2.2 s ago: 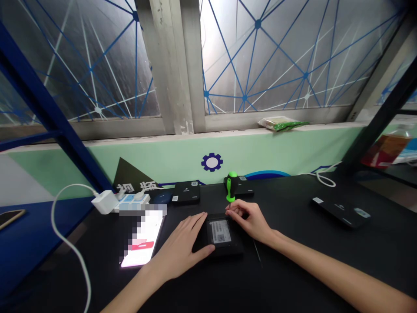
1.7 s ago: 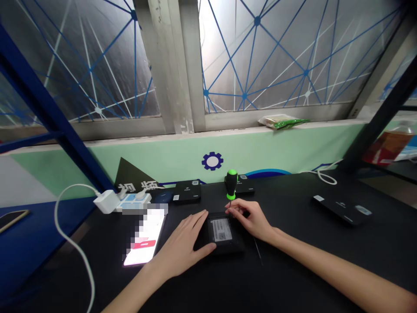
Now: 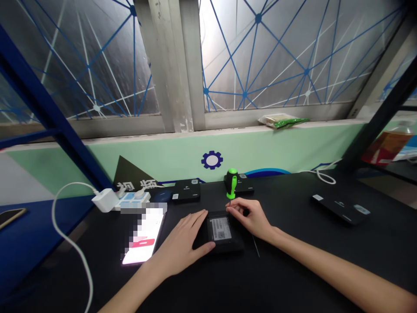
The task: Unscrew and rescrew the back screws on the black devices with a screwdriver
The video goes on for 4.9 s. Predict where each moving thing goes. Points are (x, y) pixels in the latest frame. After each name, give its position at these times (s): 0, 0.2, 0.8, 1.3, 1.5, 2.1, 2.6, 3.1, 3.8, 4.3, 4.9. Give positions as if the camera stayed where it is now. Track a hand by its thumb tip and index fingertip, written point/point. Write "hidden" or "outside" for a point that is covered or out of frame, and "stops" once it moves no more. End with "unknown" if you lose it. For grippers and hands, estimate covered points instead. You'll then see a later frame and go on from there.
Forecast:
left hand: (213, 244)/(210, 212) (213, 244)/(211, 212) (213, 245)/(210, 213) (213, 244)/(211, 212) (213, 245)/(211, 213) (209, 236)/(211, 213) stops

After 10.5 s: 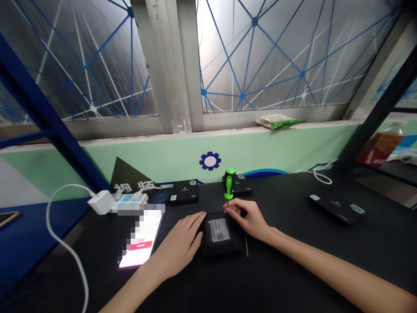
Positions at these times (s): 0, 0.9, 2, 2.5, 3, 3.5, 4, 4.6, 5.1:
green and black screwdriver: (229, 187) (234, 183) (236, 186) (233, 188) (236, 187) (236, 187) (239, 185) (233, 187) (234, 185)
left hand: (202, 233)/(208, 214) (203, 232)/(213, 218) (207, 236)/(208, 214) (209, 241)/(209, 214) unknown

